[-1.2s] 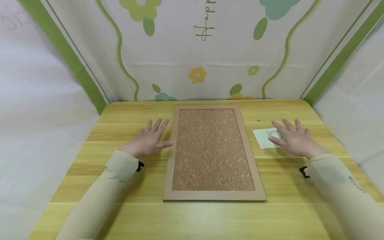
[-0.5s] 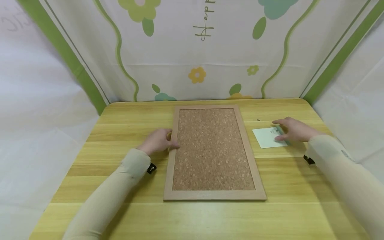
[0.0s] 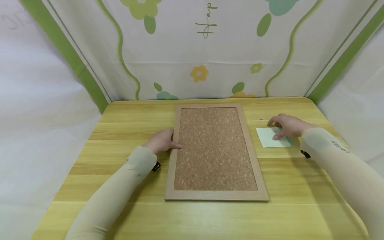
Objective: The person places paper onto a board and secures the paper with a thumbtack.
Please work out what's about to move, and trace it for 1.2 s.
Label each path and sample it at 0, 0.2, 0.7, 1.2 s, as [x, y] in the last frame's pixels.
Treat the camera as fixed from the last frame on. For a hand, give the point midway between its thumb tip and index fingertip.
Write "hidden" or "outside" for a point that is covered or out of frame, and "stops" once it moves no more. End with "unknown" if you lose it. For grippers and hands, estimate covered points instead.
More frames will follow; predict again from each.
pale green note paper: [274, 137] [276, 138] [281, 142] [279, 111]
right hand: [271, 133] [273, 134] [281, 134] [287, 106]

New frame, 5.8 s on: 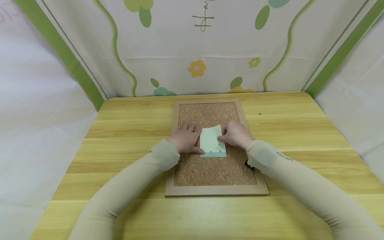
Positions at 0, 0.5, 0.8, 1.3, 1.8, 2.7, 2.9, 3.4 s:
small metal thumbtack: [260, 113] [260, 113] [260, 113] [260, 113] [260, 114] [256, 107] [254, 108] [238, 117]
right hand: [223, 141] [225, 137] [246, 115] [266, 110] [262, 112] [259, 108] [257, 109] [240, 118]

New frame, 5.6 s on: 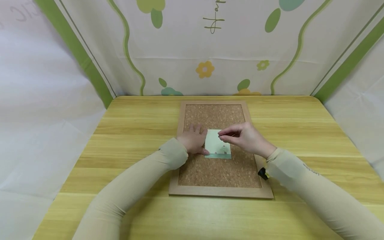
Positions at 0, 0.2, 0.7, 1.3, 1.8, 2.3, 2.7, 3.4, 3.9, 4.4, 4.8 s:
small metal thumbtack: [220, 136] [219, 136] [218, 136] [219, 132] [220, 130] [216, 133] [212, 136] stops
right hand: [221, 138] [221, 139] [221, 139] [220, 134] [222, 131] [218, 134] [214, 137] [212, 135] stops

